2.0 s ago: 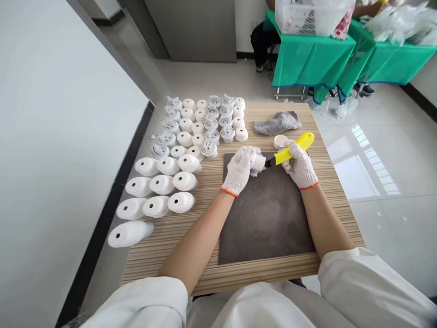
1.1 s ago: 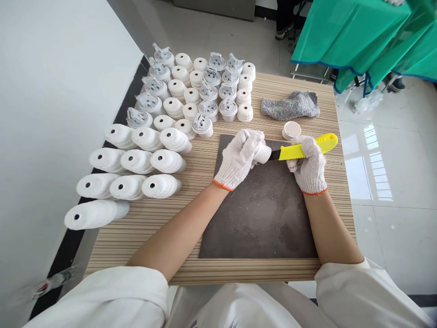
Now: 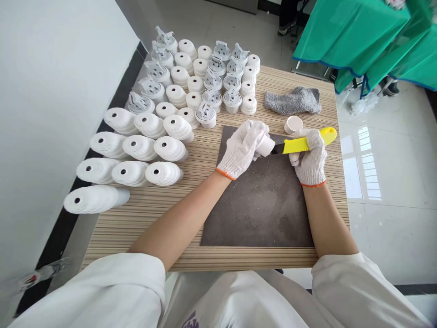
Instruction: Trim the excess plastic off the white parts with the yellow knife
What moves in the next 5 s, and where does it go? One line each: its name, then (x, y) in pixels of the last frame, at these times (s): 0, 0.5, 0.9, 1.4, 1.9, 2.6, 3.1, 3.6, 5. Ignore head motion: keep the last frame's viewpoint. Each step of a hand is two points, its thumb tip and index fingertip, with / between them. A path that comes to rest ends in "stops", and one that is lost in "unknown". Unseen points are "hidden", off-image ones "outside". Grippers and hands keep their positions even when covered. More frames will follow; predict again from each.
white plastic part: (265, 145) (264, 143) (262, 141) (264, 142) (261, 138) (259, 138) (260, 140) (261, 139) hidden
left hand: (264, 121)/(266, 131) (259, 117)/(262, 128) (256, 113)/(261, 128) (263, 118)/(262, 131) (253, 115)/(262, 124) (250, 121)/(262, 124) (253, 121)/(261, 125) (255, 120)/(263, 126) unknown
right hand: (313, 127)/(295, 135) (313, 125)/(294, 134) (314, 126)/(295, 131) (306, 128)/(294, 130) (330, 123)/(303, 131) (322, 125)/(299, 131) (322, 126)/(298, 128) (320, 129)/(296, 133) (310, 129)/(291, 139)

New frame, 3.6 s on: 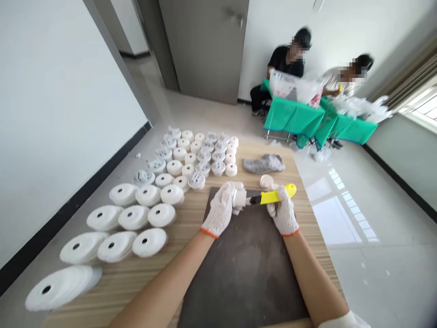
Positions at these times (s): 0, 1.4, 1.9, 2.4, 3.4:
white plastic part: (240, 198) hidden (227, 191) (230, 192) (234, 194)
grey cloth: (264, 164) (264, 164) (264, 164) (264, 164) (292, 142)
right hand: (281, 187)/(267, 189) (275, 187)/(265, 194) (277, 188)/(276, 190) (285, 191)/(295, 192) (325, 143)/(326, 145)

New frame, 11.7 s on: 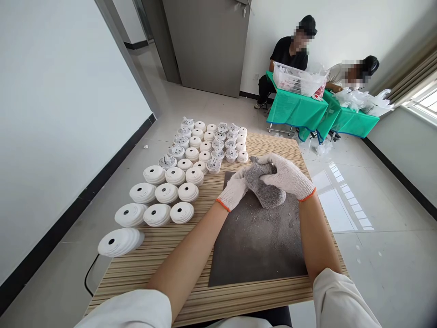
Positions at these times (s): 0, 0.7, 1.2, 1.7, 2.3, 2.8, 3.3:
grey cloth: (264, 184) (265, 182) (264, 183) (274, 173) (288, 181) (292, 175) (289, 165)
right hand: (265, 178)/(259, 164) (269, 177)/(263, 163) (266, 178)/(260, 164) (280, 169)/(277, 148) (295, 185)/(303, 164) (294, 172)/(296, 147) (287, 182)/(302, 164)

